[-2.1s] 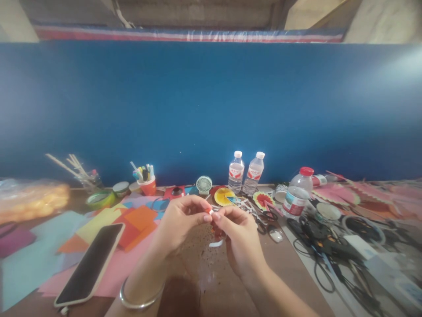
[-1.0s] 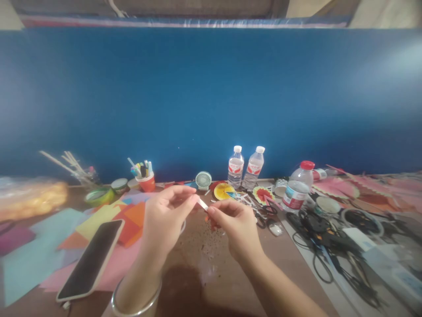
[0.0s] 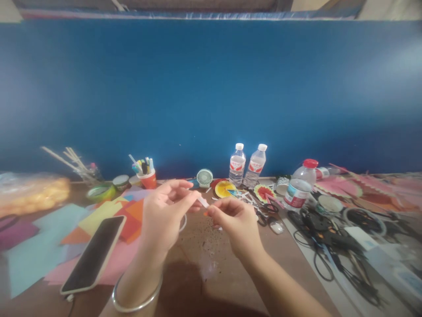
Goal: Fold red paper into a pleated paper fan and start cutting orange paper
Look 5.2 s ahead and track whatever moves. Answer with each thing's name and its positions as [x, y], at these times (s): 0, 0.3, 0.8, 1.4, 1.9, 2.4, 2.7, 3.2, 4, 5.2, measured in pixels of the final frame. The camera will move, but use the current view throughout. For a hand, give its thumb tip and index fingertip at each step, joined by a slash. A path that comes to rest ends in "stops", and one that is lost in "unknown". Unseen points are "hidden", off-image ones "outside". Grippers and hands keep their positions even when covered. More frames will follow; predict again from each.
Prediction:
red pleated paper fan: [207, 210] [207, 204] [209, 209] [212, 202] [209, 206] [216, 216] [214, 217] [213, 222] [212, 212] [207, 209]
white tape strip: [204, 203] [209, 197] [207, 197] [216, 201] [215, 204] [219, 204] [217, 203] [209, 202] [216, 205] [217, 250]
left hand: [196, 191]/[189, 185] [206, 197]/[200, 185] [204, 193]/[197, 184] [212, 202]/[209, 193] [205, 199]/[206, 197] [210, 205]/[214, 195] [212, 202]/[211, 191] [206, 196]/[200, 186] [209, 205]/[209, 198] [197, 206]/[200, 193]
right hand: [210, 208]/[210, 213] [212, 204]/[212, 211] [212, 203]/[212, 210] [218, 200]/[218, 205] [220, 200]/[221, 207] [220, 204]/[225, 212] [215, 206]/[220, 217] [212, 208]/[217, 216] [221, 204]/[225, 212] [219, 209]/[225, 204]

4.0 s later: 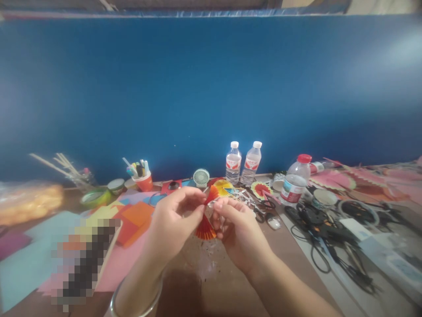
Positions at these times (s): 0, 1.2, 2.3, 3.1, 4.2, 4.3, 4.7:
red pleated paper fan: [207, 213] [201, 210] [212, 221] [210, 228] [207, 227] [207, 228] [209, 220]
white tape strip: [211, 205] [212, 251] [212, 248] [202, 207] [200, 205] [200, 206] [206, 201]
left hand: [203, 205]/[204, 198] [191, 207]/[194, 194] [206, 211]/[205, 189] [199, 200]/[194, 189] [198, 198]/[193, 188] [198, 198]/[192, 188] [207, 202]/[197, 183]
right hand: [215, 204]/[220, 212] [212, 209]/[219, 204] [214, 205]/[218, 217] [205, 209]/[208, 222] [203, 211]/[208, 227] [203, 211]/[207, 226] [207, 206]/[209, 221]

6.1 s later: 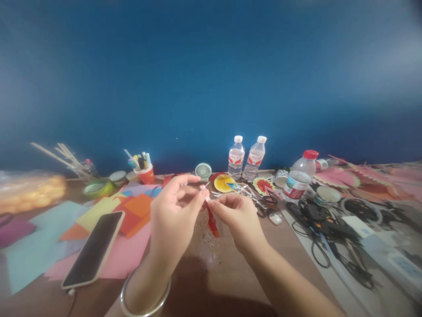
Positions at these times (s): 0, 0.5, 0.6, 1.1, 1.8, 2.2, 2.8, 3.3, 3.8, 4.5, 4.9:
red pleated paper fan: [210, 215] [208, 214] [209, 216] [207, 211] [207, 202] [207, 194] [201, 189] stops
white tape strip: [206, 195] [203, 196] [204, 196] [205, 197] [206, 189] [207, 189] [201, 188] [201, 188] [203, 187] [199, 185] [200, 185]
left hand: [204, 190]/[198, 183] [200, 187]/[192, 180] [201, 187]/[192, 180] [206, 191]/[199, 177] [207, 190]/[202, 176] [208, 191]/[202, 174] [206, 184]/[194, 173] [205, 184]/[194, 174] [210, 190]/[198, 177] [202, 186]/[183, 168] [204, 186]/[185, 169]
right hand: [210, 201]/[217, 219] [207, 200]/[219, 221] [207, 201]/[219, 222] [210, 203]/[215, 217] [212, 202]/[214, 214] [210, 201]/[214, 213] [212, 198]/[214, 210] [213, 202]/[213, 210] [212, 197]/[212, 205] [208, 199]/[208, 211] [209, 201]/[207, 208]

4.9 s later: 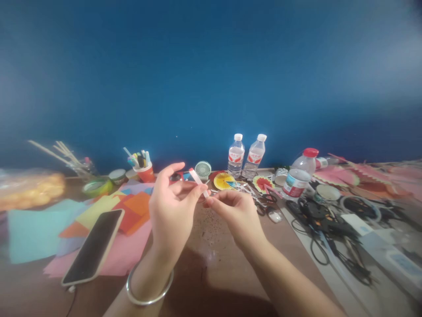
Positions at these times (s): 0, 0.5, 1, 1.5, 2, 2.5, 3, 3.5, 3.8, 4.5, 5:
red pleated paper fan: [200, 185] [204, 184] [193, 180] [191, 179] [189, 179] [189, 179] [188, 180] [187, 181] [192, 182] [181, 241] [191, 208]
white tape strip: [199, 182] [205, 184] [197, 185] [197, 186] [196, 188] [196, 189] [195, 189] [194, 188] [196, 187] [185, 240] hidden
left hand: [204, 184]/[184, 167] [209, 187]/[191, 168] [198, 182]/[180, 169] [199, 180]/[178, 168] [195, 179]/[173, 167] [193, 179]/[173, 165] [193, 179]/[174, 166] [191, 179]/[170, 166] [197, 183]/[177, 168] [182, 202]/[192, 198] [200, 203]/[203, 202]
right hand: [208, 198]/[206, 206] [210, 195]/[209, 204] [209, 198]/[208, 207] [208, 198]/[206, 208] [207, 204]/[208, 207] [206, 204]/[214, 201] [204, 206]/[211, 205] [219, 191]/[210, 196] [204, 205]/[204, 208] [211, 212]/[203, 217] [237, 185]/[240, 167]

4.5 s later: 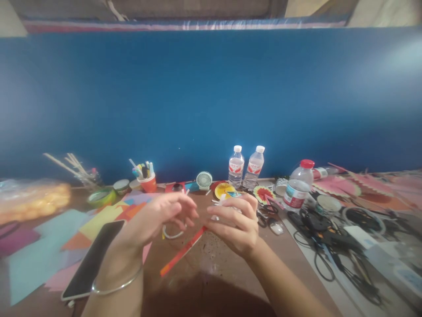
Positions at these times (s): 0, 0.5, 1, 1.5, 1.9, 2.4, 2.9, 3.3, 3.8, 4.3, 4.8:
red pleated paper fan: [184, 251] [193, 218] [201, 207] [201, 208] [199, 208] [200, 200] [213, 205] [212, 207] [215, 202] [220, 199] [215, 196]
black-handled scissors: [264, 214] [264, 214] [264, 214] [266, 218] [269, 221] [277, 224] [235, 237] [233, 235] [256, 220] [265, 219] [278, 213]
left hand: [186, 212]/[195, 208] [202, 213]/[205, 212] [202, 209]/[207, 209] [206, 213]/[208, 212] [202, 213]/[205, 211] [211, 208]/[210, 203] [221, 208]/[220, 201] [217, 205]/[218, 207] [224, 204]/[220, 202] [232, 203]/[225, 196] [224, 200]/[218, 197]
right hand: [213, 222]/[205, 227] [237, 196]/[239, 179] [260, 218]/[263, 212] [265, 218]/[266, 214] [268, 216]/[270, 211] [269, 208]/[273, 195] [235, 217]/[240, 202] [233, 220]/[236, 205] [249, 212]/[257, 202] [249, 214]/[255, 203] [258, 206]/[267, 200]

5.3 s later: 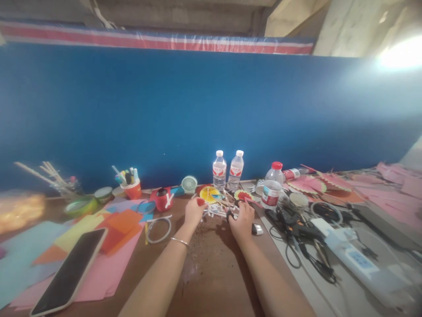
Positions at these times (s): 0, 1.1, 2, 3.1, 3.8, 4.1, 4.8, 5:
red pleated paper fan: [200, 202] [200, 203] [202, 206] [206, 206] [204, 207] [203, 210] [196, 209] [196, 209]
black-handled scissors: [233, 212] [232, 211] [229, 211] [226, 214] stops
left hand: [205, 200]/[203, 200] [207, 203]/[203, 203] [215, 210]/[210, 207] [213, 213]/[209, 206] [209, 211]/[208, 210] [207, 212]/[205, 212] [200, 211]/[198, 208] [200, 211]/[198, 209]
right hand: [232, 211]/[237, 203] [229, 211]/[233, 205] [224, 211]/[223, 212] [221, 214]/[221, 212] [222, 217]/[219, 213] [223, 216]/[221, 213] [221, 218]/[219, 216] [220, 219]/[218, 216]

